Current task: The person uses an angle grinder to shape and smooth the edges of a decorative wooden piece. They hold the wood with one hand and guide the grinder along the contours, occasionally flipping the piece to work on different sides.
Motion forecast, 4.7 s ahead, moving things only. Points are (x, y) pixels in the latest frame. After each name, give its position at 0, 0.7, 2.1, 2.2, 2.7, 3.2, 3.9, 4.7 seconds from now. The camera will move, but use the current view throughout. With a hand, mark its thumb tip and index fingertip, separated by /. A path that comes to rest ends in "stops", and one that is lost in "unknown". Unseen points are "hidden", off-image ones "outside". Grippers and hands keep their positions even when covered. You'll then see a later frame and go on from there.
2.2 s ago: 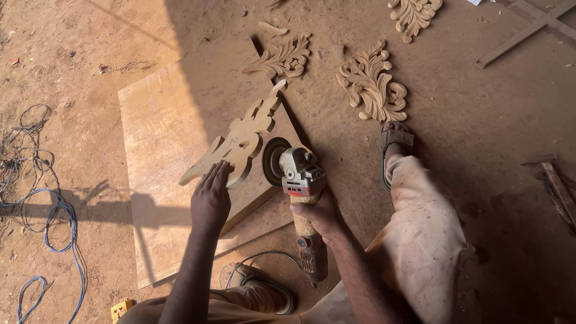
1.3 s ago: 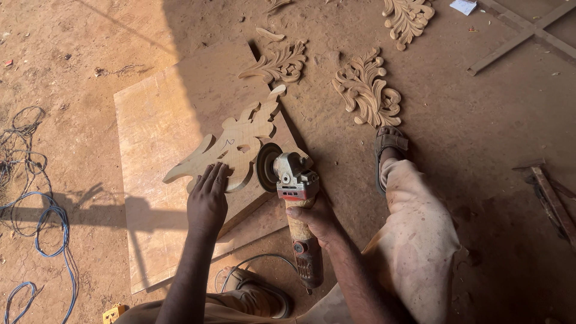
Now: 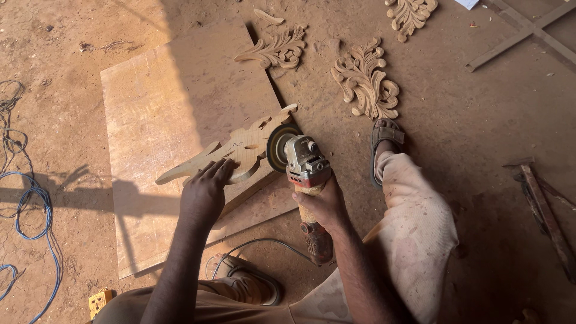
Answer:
angle grinder: (309, 187) (311, 185) (311, 185) (311, 185) (318, 188) (322, 186) (320, 179) (299, 192)
carved wooden leaf ornament: (236, 152) (231, 157) (235, 160) (235, 158) (237, 154) (228, 172) (214, 180) (202, 185)
left hand: (224, 171)/(235, 161) (227, 176)/(236, 161) (237, 178)/(243, 168) (236, 177)/(242, 166) (225, 176)/(236, 162) (222, 187)/(219, 184) (199, 192)/(180, 189) (215, 175)/(218, 177)
right hand: (296, 196)/(307, 168) (296, 195)/(318, 174) (295, 196)/(318, 174) (295, 197)/(318, 174) (304, 196)/(319, 168) (306, 194)/(314, 169) (305, 188)/(316, 164) (286, 203)/(303, 178)

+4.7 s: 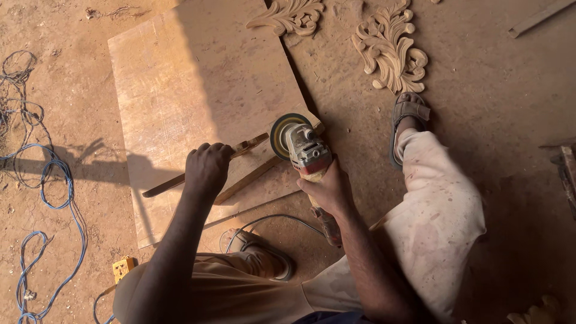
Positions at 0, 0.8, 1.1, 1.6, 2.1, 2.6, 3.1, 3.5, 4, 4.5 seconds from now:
angle grinder: (313, 169) (303, 167) (302, 169) (308, 167) (299, 171) (304, 171) (314, 169) (303, 170) (324, 162) (301, 165)
carved wooden leaf ornament: (214, 163) (234, 161) (232, 160) (234, 158) (235, 164) (233, 163) (224, 145) (225, 142) (231, 132) (225, 138)
left hand: (226, 153)/(229, 154) (251, 154)/(251, 157) (249, 152)/(254, 153) (246, 155)/(248, 152) (253, 158)/(256, 157) (249, 157)/(252, 155) (216, 148)/(227, 141) (220, 150)/(231, 138) (218, 149)/(226, 138) (219, 150)/(226, 136)
right hand: (300, 180)/(318, 154) (296, 185)/(317, 164) (297, 190)/(316, 167) (304, 188)/(323, 168) (297, 194)/(315, 172) (297, 191)/(318, 171) (302, 186)/(320, 162) (289, 186)/(308, 164) (311, 173)/(324, 144) (290, 182)/(308, 155)

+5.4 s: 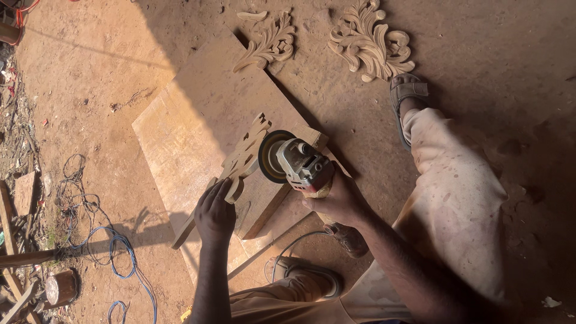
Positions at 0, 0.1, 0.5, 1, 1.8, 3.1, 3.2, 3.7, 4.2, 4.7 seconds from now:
angle grinder: (316, 184) (319, 179) (317, 187) (326, 182) (339, 172) (331, 170) (332, 170) (332, 173) (324, 182) (312, 184)
carved wooden leaf ornament: (232, 171) (233, 167) (231, 164) (229, 176) (240, 190) (241, 190) (241, 191) (238, 195) (213, 196) (222, 195)
left hand: (221, 196)/(228, 180) (223, 189)/(227, 181) (221, 188)/(223, 180) (225, 189)/(220, 182) (267, 215)/(258, 203) (249, 198)/(234, 198) (244, 184)/(225, 176) (247, 179)/(231, 172) (235, 189)/(227, 189) (250, 188)/(240, 186)
right hand: (307, 203)/(309, 174) (311, 197)/(308, 165) (309, 205)/(308, 172) (316, 193)/(315, 163) (325, 182)/(330, 157) (318, 178)/(327, 155) (320, 179)/(327, 157) (320, 180)/(325, 159) (314, 194)/(331, 172) (310, 203)/(324, 181)

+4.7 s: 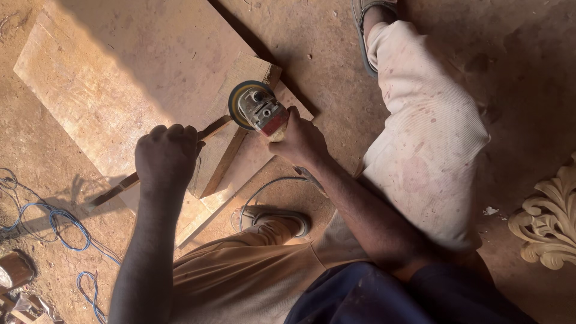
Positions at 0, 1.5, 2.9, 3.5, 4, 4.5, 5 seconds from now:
angle grinder: (275, 125) (276, 123) (273, 144) (266, 154) (267, 152) (266, 146) (259, 149)
carved wooden leaf ornament: (168, 157) (170, 157) (159, 160) (153, 171) (154, 180) (171, 180) (162, 164)
left hand: (202, 144)/(188, 143) (199, 144)/(182, 145) (181, 154)/(157, 162) (166, 165)/(150, 177) (146, 193)/(137, 197) (164, 192)/(150, 182) (156, 173)/(158, 177)
right hand: (276, 147)/(287, 119) (279, 147)/(292, 119) (266, 153)/(261, 137) (260, 164)/(254, 142) (262, 157)/(259, 146) (259, 150)/(257, 138) (252, 164)/(246, 141)

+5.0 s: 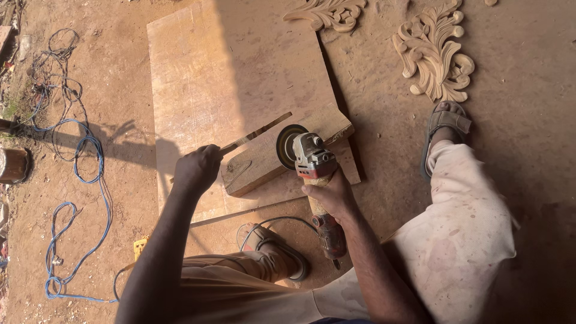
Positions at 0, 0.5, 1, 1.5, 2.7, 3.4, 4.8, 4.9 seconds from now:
carved wooden leaf ornament: (227, 149) (243, 134) (246, 127) (242, 126) (241, 169) stops
left hand: (219, 153)/(217, 157) (237, 150)/(234, 147) (235, 149)/(235, 140) (232, 149)/(233, 139) (252, 152)/(255, 151) (260, 151)/(263, 153) (253, 153)/(259, 154) (253, 154)/(258, 155)
right hand: (305, 190)/(309, 169) (302, 192)/(319, 167) (313, 188)/(317, 162) (311, 191)/(314, 165) (306, 197)/(326, 173) stops

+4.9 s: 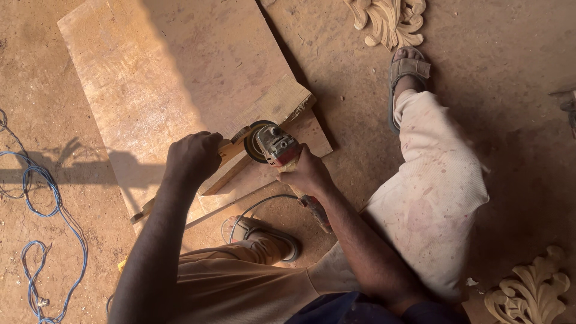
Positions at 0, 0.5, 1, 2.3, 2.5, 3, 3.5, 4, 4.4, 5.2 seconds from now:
angle grinder: (287, 160) (290, 158) (289, 159) (284, 174) (284, 173) (281, 172) (292, 166) (294, 155) (296, 148) (303, 154)
carved wooden leaf ornament: (203, 165) (198, 160) (189, 153) (197, 162) (196, 158) (195, 162) (210, 156) (216, 129) (225, 123) (212, 105)
left hand: (213, 147)/(220, 146) (211, 143)/(220, 144) (224, 148)/(227, 149) (202, 156)/(212, 153) (202, 157)/(210, 153) (204, 159)/(208, 157) (210, 163)/(198, 159) (215, 139)/(210, 128) (219, 139)/(219, 123) (214, 131)/(213, 116)
right hand: (281, 178)/(295, 153) (286, 174)/(299, 154) (285, 175)/(298, 153) (276, 180)/(275, 164) (277, 176)/(275, 164) (274, 178)/(273, 162) (282, 169)/(283, 157) (284, 166)/(292, 141) (284, 165)/(298, 133) (292, 161)/(291, 143)

